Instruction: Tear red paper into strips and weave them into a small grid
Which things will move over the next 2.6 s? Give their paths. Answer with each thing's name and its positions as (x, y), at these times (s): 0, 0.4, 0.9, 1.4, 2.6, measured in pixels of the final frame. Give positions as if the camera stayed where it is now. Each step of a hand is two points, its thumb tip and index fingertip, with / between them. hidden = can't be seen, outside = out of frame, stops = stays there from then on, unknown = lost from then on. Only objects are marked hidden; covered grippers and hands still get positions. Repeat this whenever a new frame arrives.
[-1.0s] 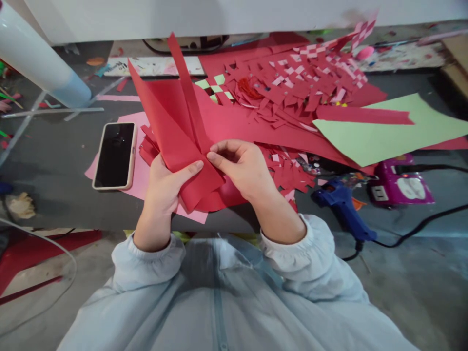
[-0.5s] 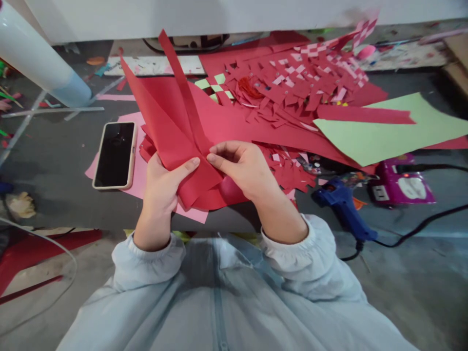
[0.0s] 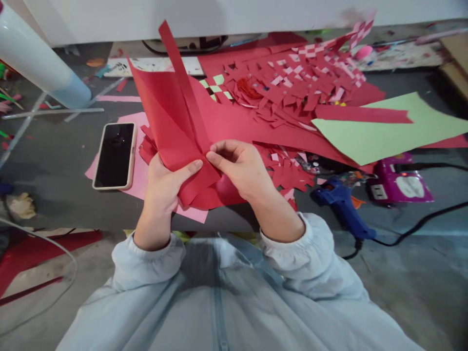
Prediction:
large red paper sheet: (183, 137) (181, 136) (181, 136) (180, 133) (176, 128)
long red paper strip: (187, 90) (184, 93) (182, 93) (200, 94) (199, 95)
left hand: (205, 160)/(187, 148) (203, 160)/(183, 145) (201, 158)/(179, 144) (205, 164)/(184, 144) (199, 161)/(175, 142)

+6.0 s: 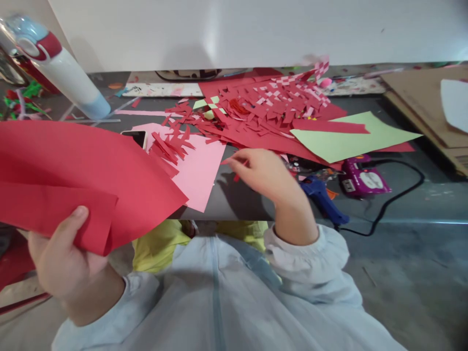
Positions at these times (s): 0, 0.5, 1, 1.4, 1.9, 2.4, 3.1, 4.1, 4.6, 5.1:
large red paper sheet: (80, 180) (80, 191) (106, 192) (191, 169) (231, 202) (223, 179) (203, 163) stops
left hand: (99, 211)/(62, 198) (96, 220)/(60, 210) (123, 207)/(95, 200) (164, 211)/(153, 200) (174, 205)/(172, 190) (166, 195)/(155, 180) (177, 195)/(160, 179) (185, 221)/(184, 217) (180, 214)/(182, 216) (179, 209)/(178, 206)
right hand: (228, 162)/(229, 169) (176, 195)/(193, 210) (193, 189)/(188, 191) (238, 156)/(240, 161) (271, 159)/(273, 156) (274, 133)/(281, 129) (208, 215)/(207, 208) (202, 213)/(202, 215) (202, 211)/(204, 215) (204, 205)/(209, 209)

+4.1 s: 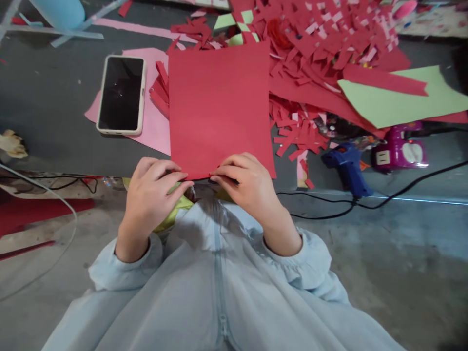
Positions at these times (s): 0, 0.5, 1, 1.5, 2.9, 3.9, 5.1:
large red paper sheet: (220, 112) (219, 110) (218, 108) (218, 106) (216, 103) stops
left hand: (191, 184)/(190, 179) (186, 176)/(187, 178) (184, 170)/(182, 167) (184, 165)/(179, 169) (202, 193)/(201, 171) (199, 193)/(199, 173) (194, 190)/(194, 171)
right hand: (212, 175)/(210, 178) (212, 173)/(213, 178) (213, 167)/(218, 172) (213, 164)/(219, 172) (208, 157)/(216, 167) (196, 157)/(205, 165) (197, 156)/(206, 164)

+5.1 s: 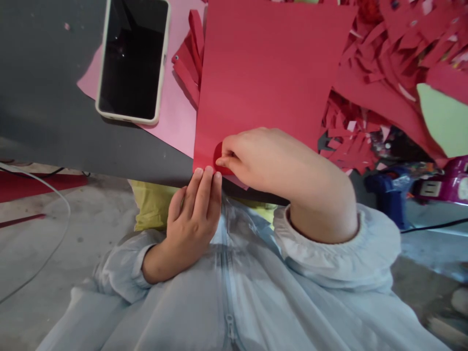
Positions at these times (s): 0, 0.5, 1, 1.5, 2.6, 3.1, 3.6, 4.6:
left hand: (214, 198)/(218, 177) (211, 199)/(218, 181) (213, 200)/(219, 182) (212, 199)/(217, 185) (207, 199)/(216, 179) (213, 199)/(217, 179) (216, 200)/(217, 190) (215, 201)/(217, 184)
right hand: (223, 157)/(229, 166) (217, 161)/(222, 169) (212, 157)/(212, 168) (214, 156)/(216, 172) (213, 154)/(216, 166) (215, 159)/(206, 167) (212, 168)/(211, 180) (210, 153)/(216, 163)

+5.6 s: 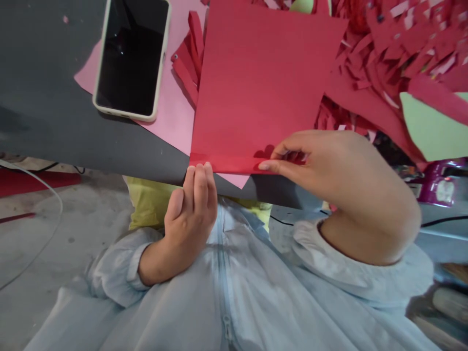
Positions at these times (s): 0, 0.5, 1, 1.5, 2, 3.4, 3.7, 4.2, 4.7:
large red paper sheet: (260, 93) (265, 91) (267, 91) (268, 92) (268, 92) (271, 97) (271, 96) (271, 95) (271, 91)
left hand: (208, 187)/(211, 167) (208, 189)/(218, 157) (204, 190)/(217, 156) (203, 188)/(218, 156) (204, 188)/(225, 164) (203, 190)/(215, 159) (201, 192)/(224, 163) (231, 197)/(245, 168) (240, 193)/(252, 168)
right hand: (263, 159)/(268, 168) (263, 158)/(265, 169) (261, 158)/(263, 167) (262, 158)/(264, 165) (262, 158)/(263, 164) (273, 167)/(269, 163) (271, 166)/(269, 164) (270, 164)/(266, 164) (302, 168)/(303, 163)

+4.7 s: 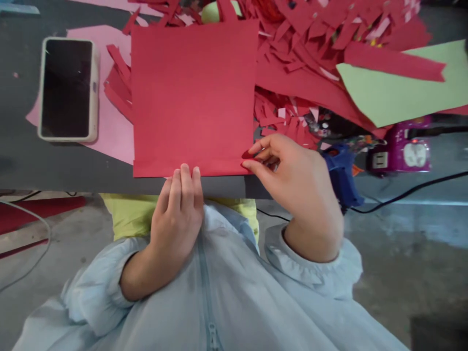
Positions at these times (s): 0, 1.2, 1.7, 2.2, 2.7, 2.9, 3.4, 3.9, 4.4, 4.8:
left hand: (193, 195)/(197, 171) (192, 189)/(228, 164) (204, 189)/(238, 166) (196, 194)/(222, 170) (165, 202)/(170, 174) (162, 203)/(164, 174) (166, 202)/(164, 180) (164, 205)/(157, 181) (159, 201)/(158, 178) (158, 201)/(158, 173)
right hand: (249, 162)/(249, 157) (256, 193)/(242, 168) (259, 194)/(238, 169) (257, 196)/(241, 170) (256, 203)/(243, 173) (249, 203)/(238, 173) (196, 209)/(177, 183) (199, 210)/(175, 180) (200, 211)/(178, 180) (223, 208)/(201, 177)

